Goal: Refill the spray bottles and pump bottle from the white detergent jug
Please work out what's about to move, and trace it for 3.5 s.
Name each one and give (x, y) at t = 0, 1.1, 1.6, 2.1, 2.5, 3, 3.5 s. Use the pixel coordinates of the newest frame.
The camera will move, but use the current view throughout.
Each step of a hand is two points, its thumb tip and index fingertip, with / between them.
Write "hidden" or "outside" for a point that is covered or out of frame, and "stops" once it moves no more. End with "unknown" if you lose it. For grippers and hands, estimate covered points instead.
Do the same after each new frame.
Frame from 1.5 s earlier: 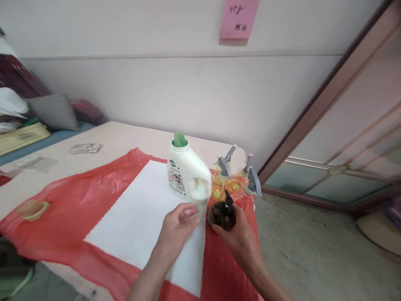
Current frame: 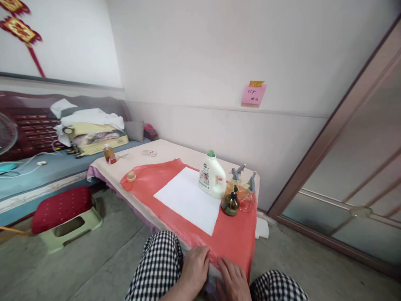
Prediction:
left hand: (204, 259)/(210, 255) (201, 267)/(207, 263) (204, 266)/(208, 263) (172, 229)/(176, 228) (153, 209)/(149, 203) (151, 203)/(141, 198) (150, 204)/(147, 204)

